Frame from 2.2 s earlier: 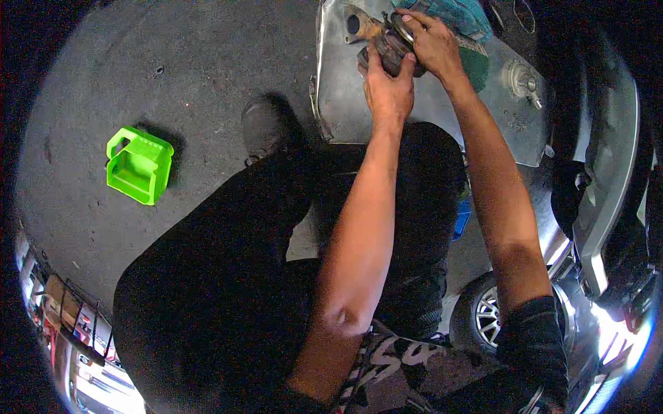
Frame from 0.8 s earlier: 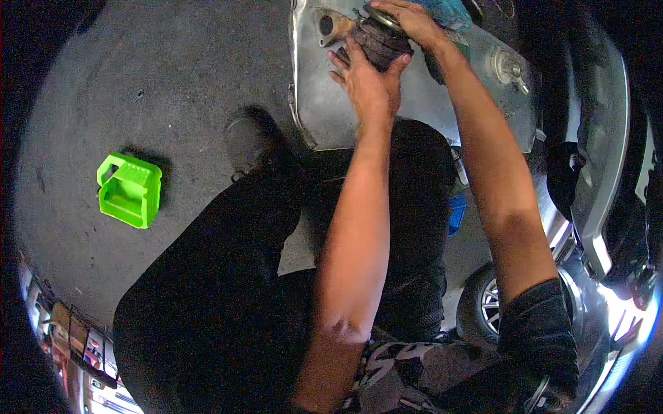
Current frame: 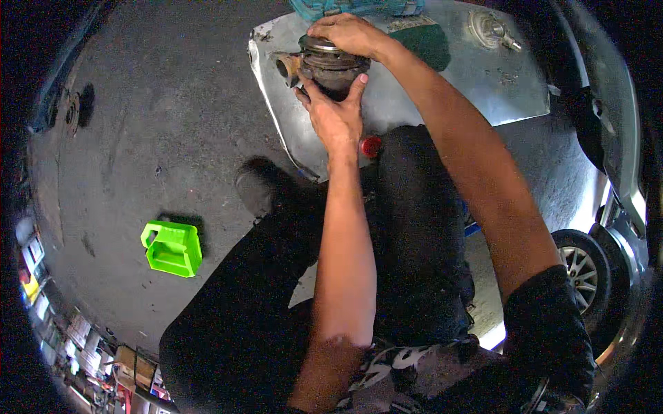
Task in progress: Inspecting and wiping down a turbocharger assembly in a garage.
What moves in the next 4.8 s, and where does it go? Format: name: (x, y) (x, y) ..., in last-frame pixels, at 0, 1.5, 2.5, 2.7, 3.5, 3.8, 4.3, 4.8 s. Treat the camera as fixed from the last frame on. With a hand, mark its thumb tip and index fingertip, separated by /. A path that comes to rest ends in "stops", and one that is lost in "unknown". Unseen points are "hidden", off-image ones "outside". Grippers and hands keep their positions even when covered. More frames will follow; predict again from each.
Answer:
metal turbocharger assembly: (331, 64) (317, 73) (318, 71) (317, 70) (320, 69) (319, 70) (321, 70) (296, 78)
left hand: (363, 80)/(289, 76) (357, 89)/(286, 82) (335, 77)/(293, 87) stops
right hand: (300, 36)/(300, 34) (304, 33)/(302, 39) (319, 38)/(307, 37) (313, 37)/(307, 39) (314, 31)/(307, 35) (315, 33)/(310, 34) (320, 37)/(311, 34) (328, 19)/(311, 29)

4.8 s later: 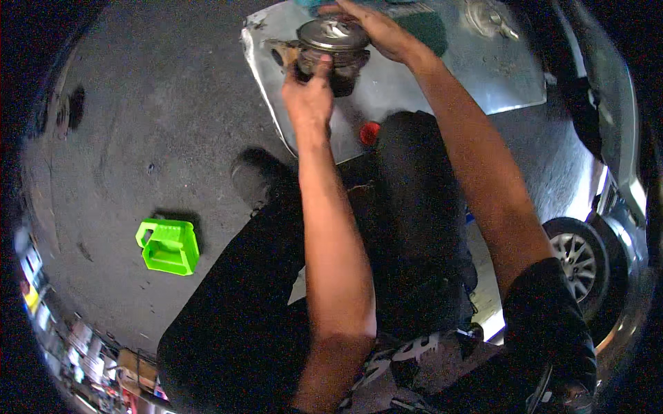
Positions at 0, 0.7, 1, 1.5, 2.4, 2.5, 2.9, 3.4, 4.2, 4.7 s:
metal turbocharger assembly: (330, 54) (342, 68) (341, 85) (347, 90) (359, 116) (358, 116) (360, 109) (359, 114) (363, 123) (354, 104)
left hand: (353, 51)/(331, 51) (340, 89)/(323, 78) (332, 109)/(316, 92) (307, 54)/(286, 64) (290, 123)/(293, 134) (287, 107)/(285, 118) (330, 113)/(327, 106) (342, 127)/(312, 90) (341, 145)/(332, 101) (341, 120)/(314, 97)
right hand: outside/(347, 7) (387, 54)/(370, 60) (371, 77)/(365, 75) (379, 85)/(384, 85) (391, 101)/(378, 83) (385, 101)/(373, 83) (383, 90)/(372, 80) (384, 95)/(373, 85) (388, 118)/(382, 100) (379, 81)/(372, 71)

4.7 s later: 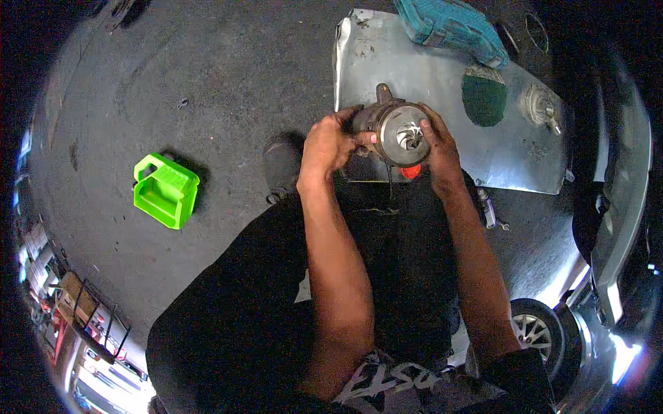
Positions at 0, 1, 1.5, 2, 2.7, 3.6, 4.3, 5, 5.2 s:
metal turbocharger assembly: (395, 131) (397, 124) (403, 121) (406, 130) (389, 123) (387, 122) (387, 122) (386, 120) (389, 110)
left hand: (379, 142)/(359, 110) (381, 141)/(379, 111) (381, 142)/(381, 110) (388, 148)/(379, 110) (357, 92)/(350, 94) (337, 88)/(343, 96) (318, 93)/(335, 101) (312, 83)/(326, 87) (314, 63)/(326, 70)
right hand: (426, 120)/(420, 108) (389, 136)/(397, 102) (385, 135)/(397, 99) (478, 98)/(497, 92) (402, 97)/(406, 83) (393, 95)/(403, 88) (395, 98)/(403, 93) (390, 83)/(396, 79) (393, 68)/(400, 71)

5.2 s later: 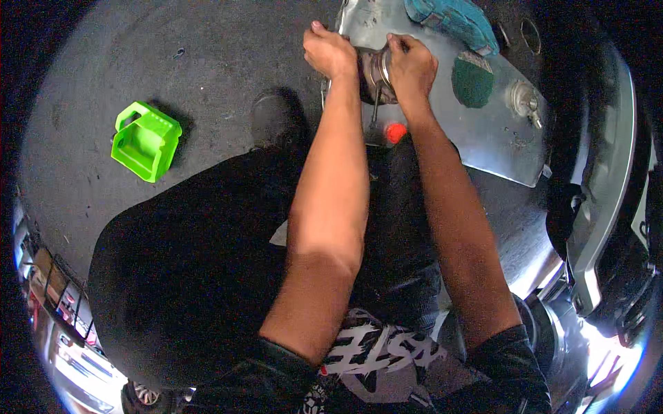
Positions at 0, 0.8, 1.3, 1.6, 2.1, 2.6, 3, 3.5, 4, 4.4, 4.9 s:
metal turbocharger assembly: (376, 75) (377, 70) (363, 55) (370, 59) (374, 56) (372, 56) (371, 53) stops
left hand: (310, 23)/(319, 33) (295, 27)/(302, 31) (321, 19)/(311, 20) (335, 23)/(327, 26) (338, 29)/(335, 34) (366, 65)/(343, 37) (392, 75)/(344, 31) (394, 67)/(359, 32) (394, 71)/(344, 32) (399, 72)/(344, 29) (403, 72)/(346, 30)
right hand: (386, 37)/(391, 41) (366, 25)/(379, 21) (374, 17)/(378, 2) (410, 25)/(396, 19) (405, 26)/(396, 20) (407, 33)/(395, 27) (407, 32)/(394, 26) (405, 30)/(388, 25) (403, 28)/(383, 23) (413, 36)/(397, 30) (410, 37)/(392, 30)

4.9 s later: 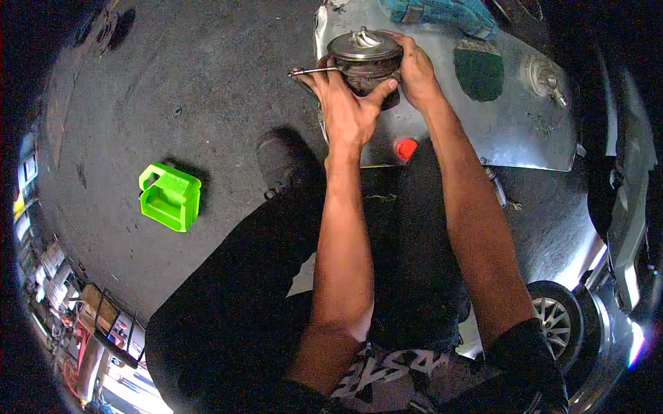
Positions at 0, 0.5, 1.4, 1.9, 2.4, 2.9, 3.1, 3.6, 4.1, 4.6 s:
left hand: (398, 86)/(327, 55) (389, 83)/(325, 60) (347, 72)/(316, 54) (348, 73)/(319, 66) (321, 62)/(315, 61) (387, 94)/(325, 56) (387, 94)/(325, 60) (390, 91)/(324, 57) (387, 91)/(324, 58) (365, 70)/(326, 60)
right hand: (399, 40)/(381, 36) (400, 64)/(396, 39) (375, 65)/(381, 49) (373, 66)/(376, 47) (365, 64)/(366, 52) (365, 66)/(365, 50) (366, 65)/(368, 50) (369, 68)/(364, 55) (366, 65)/(361, 53) (371, 62)/(369, 52)

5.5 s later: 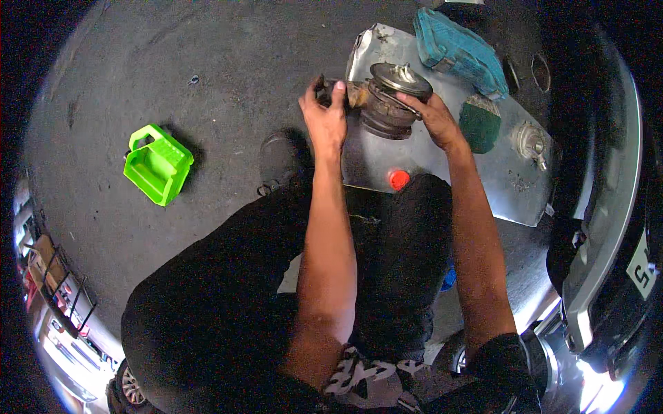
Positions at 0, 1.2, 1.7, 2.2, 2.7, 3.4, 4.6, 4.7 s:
metal turbocharger assembly: (391, 101) (598, 156) (603, 271) hidden hidden hidden hidden hidden
right hand: (399, 97)/(399, 83) (627, 194)/(622, 137) (629, 275)/(618, 218) unknown

